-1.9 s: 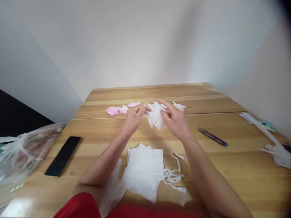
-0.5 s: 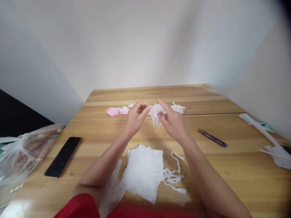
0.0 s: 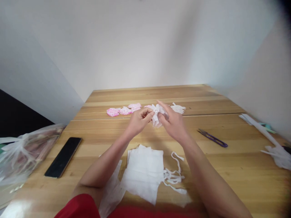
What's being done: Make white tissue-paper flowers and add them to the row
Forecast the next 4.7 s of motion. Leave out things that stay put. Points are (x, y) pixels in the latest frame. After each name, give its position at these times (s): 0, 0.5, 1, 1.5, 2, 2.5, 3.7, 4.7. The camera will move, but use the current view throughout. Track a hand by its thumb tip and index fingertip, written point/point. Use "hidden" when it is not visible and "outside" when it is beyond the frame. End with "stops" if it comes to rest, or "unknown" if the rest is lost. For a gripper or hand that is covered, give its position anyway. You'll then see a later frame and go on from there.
left hand: (154, 113)/(153, 118) (154, 114)/(156, 117) (152, 110)/(151, 115) (154, 112)/(152, 118) (150, 107)/(147, 117) (154, 111)/(151, 117) (138, 102)/(143, 103) (150, 116)/(149, 122)
right hand: (160, 113)/(157, 102) (156, 115)/(156, 101) (166, 112)/(162, 96) (160, 113)/(159, 99) (156, 114)/(159, 99) (162, 112)/(160, 99) (165, 113)/(158, 101) (163, 115)/(156, 103)

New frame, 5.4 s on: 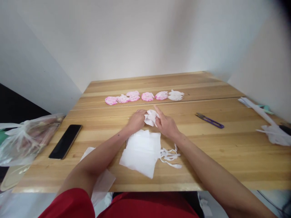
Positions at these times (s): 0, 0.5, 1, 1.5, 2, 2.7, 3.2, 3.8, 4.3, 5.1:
left hand: (144, 119)/(149, 118) (144, 118)/(150, 118) (149, 119)/(150, 121) (148, 120)/(148, 121) (150, 120)/(151, 119) (149, 120)/(151, 120) (152, 120)/(154, 121) (151, 121)/(154, 119) (149, 119)/(151, 114) (148, 111)/(151, 115)
right hand: (157, 118)/(154, 107) (156, 120)/(152, 110) (155, 122)/(148, 114) (154, 122)/(148, 117) (155, 122)/(148, 118) (155, 122)/(148, 118) (156, 121)/(148, 119) (158, 120)/(151, 116) (159, 119)/(154, 119) (158, 117)/(157, 113)

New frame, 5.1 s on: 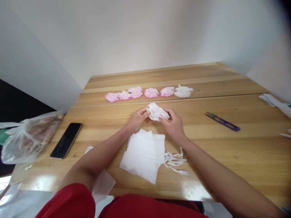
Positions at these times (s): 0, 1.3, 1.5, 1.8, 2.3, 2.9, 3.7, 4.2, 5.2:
white tissue-paper flower: (157, 112) (153, 112) (155, 113) (155, 114) (154, 114) (154, 114) (160, 118) (159, 115) (157, 115)
left hand: (151, 111)/(154, 114) (152, 112)/(152, 104) (153, 116)/(155, 106) (157, 120)/(155, 104) (153, 117)/(153, 103) (156, 119)/(154, 103) (154, 120)/(158, 107) (152, 114)/(150, 101) (156, 117)/(153, 102)
right hand: (162, 117)/(161, 112) (160, 116)/(157, 111) (157, 118)/(157, 110) (160, 117)/(156, 114) (161, 116)/(155, 114) (160, 118)/(154, 115) (162, 115)/(160, 117) (162, 116)/(160, 114) (160, 117)/(157, 115)

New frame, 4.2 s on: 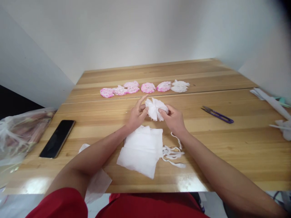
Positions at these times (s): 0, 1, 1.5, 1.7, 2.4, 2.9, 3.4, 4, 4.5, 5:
left hand: (149, 108)/(147, 95) (153, 111)/(151, 96) (154, 112)/(152, 97) (153, 112)/(152, 98) (150, 110)/(151, 98) (151, 112)/(152, 97) (152, 113)/(153, 98) (151, 113)/(153, 99) (149, 109)/(149, 97) (152, 111)/(150, 97)
right hand: (159, 110)/(158, 108) (158, 111)/(154, 109) (156, 113)/(153, 109) (159, 110)/(156, 110) (161, 109)/(156, 109) (159, 110)/(156, 110) (157, 112)/(156, 107) (160, 110)/(159, 115) (159, 111)/(156, 106) (160, 111)/(155, 108)

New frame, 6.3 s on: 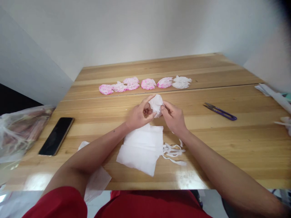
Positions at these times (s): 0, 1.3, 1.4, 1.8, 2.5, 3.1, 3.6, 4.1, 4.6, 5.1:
white tissue-paper flower: (156, 105) (153, 107) (154, 107) (157, 108) (156, 112) (156, 106) (154, 104) (155, 102) (159, 101) (158, 102)
left hand: (155, 114)/(154, 94) (152, 107)/(150, 93) (151, 107)/(150, 93) (153, 111)/(154, 95) (152, 106)/(154, 97) (149, 102)/(148, 90) (153, 105)/(147, 89) (147, 100)/(143, 88) (151, 104)/(150, 98) (150, 108)/(149, 112)
right hand: (162, 107)/(156, 104) (160, 109)/(153, 105) (160, 109)/(154, 105) (161, 110)/(157, 108) (159, 108)/(164, 116) (159, 110)/(157, 109) (159, 107)/(157, 99) (160, 110)/(159, 97) stops

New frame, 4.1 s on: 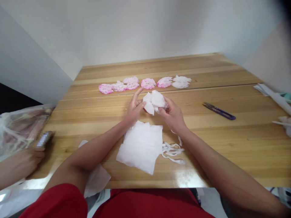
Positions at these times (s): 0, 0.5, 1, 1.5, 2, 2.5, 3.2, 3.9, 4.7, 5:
white tissue-paper flower: (154, 102) (158, 101) (157, 101) (148, 98) (152, 109) (153, 118) (159, 105) (149, 102) (154, 100) (153, 100)
left hand: (147, 100)/(143, 87) (151, 103)/(150, 97) (150, 107)/(149, 111) (152, 105)/(151, 111) (149, 119)/(148, 119) (147, 121)/(144, 121) (148, 99)/(152, 113) (146, 103)/(147, 102) (146, 99)/(154, 101) (153, 106)/(152, 99)
right hand: (159, 109)/(159, 97) (161, 108)/(159, 97) (162, 107)/(160, 96) (171, 98)/(166, 93) (152, 116)/(150, 114) (150, 123)/(147, 110) (162, 107)/(163, 103) (160, 107)/(155, 104) (155, 110)/(155, 100) (160, 107)/(156, 99)

